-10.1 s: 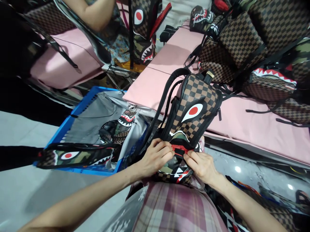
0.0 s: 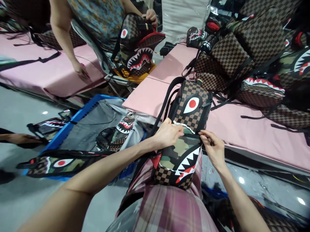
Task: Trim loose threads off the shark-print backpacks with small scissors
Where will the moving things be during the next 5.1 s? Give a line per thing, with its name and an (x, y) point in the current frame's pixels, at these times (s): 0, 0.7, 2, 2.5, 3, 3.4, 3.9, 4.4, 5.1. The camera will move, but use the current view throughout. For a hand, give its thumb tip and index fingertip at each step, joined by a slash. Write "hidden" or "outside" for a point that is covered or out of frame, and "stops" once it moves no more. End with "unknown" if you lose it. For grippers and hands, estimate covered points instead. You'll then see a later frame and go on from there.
checkered camouflage shark-print backpack: (184, 134) (166, 131) hidden (169, 104) (168, 107) (168, 110) (166, 111) (167, 110) (168, 113)
small black thread scissors: hidden (215, 150) (226, 126) stops
small white marking chalk: hidden hidden hidden hidden hidden (209, 111) (164, 101) (173, 101) (170, 109)
left hand: (183, 132)/(179, 135) (166, 109)/(164, 111) unknown
right hand: (203, 136)/(200, 132) (209, 148)/(207, 146) (197, 140)/(196, 140) unknown

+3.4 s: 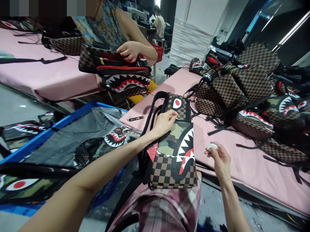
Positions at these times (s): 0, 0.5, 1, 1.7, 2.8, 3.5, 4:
small white marking chalk: (212, 148) (173, 138) (182, 139) (176, 144) hidden hidden (175, 145)
right hand: (212, 149)/(209, 145) (177, 137)/(174, 138) (185, 140)/(183, 139) (177, 143)/(175, 142) (196, 160)/(196, 162) (174, 139)/(169, 143) (180, 144)/(176, 144)

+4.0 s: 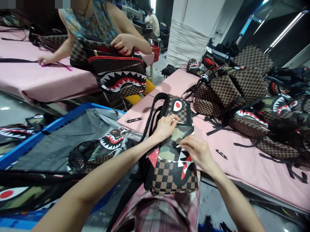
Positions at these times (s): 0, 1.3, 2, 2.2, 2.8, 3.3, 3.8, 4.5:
checkered camouflage shark-print backpack: (173, 144) (174, 144) (174, 145) (174, 145) (173, 144) (161, 145) (157, 147) (164, 155)
small white marking chalk: (179, 146) (181, 143) (179, 151) (178, 151) (174, 143) (193, 164) hidden hidden
left hand: (176, 121)/(179, 121) (176, 122)/(180, 122) (176, 121)/(179, 122) (176, 122)/(180, 122) (177, 122)/(179, 123) (164, 118)/(164, 119) (152, 124)/(149, 123) (159, 144)/(157, 143)
right hand: (183, 145)/(180, 145) (183, 145)/(181, 146) (183, 147)/(180, 149) (182, 149)/(180, 150) (177, 142)/(174, 143) (196, 162)/(194, 161) (195, 166)/(191, 160) (224, 153)/(221, 157)

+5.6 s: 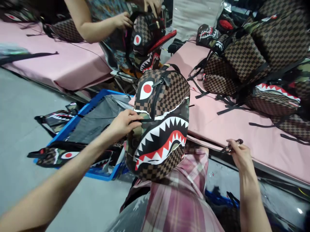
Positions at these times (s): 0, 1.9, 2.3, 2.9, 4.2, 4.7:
checkered camouflage shark-print backpack: (159, 124) (188, 120) (194, 144) (185, 146) (196, 144) (195, 134)
small black thread scissors: (232, 146) (238, 134) (235, 159) (207, 144) (211, 179) (201, 186)
right hand: (231, 140)/(226, 141) (226, 132)/(225, 126) (214, 155)/(222, 141) (197, 142)/(197, 135) (202, 170)/(192, 163) (195, 174)/(188, 171)

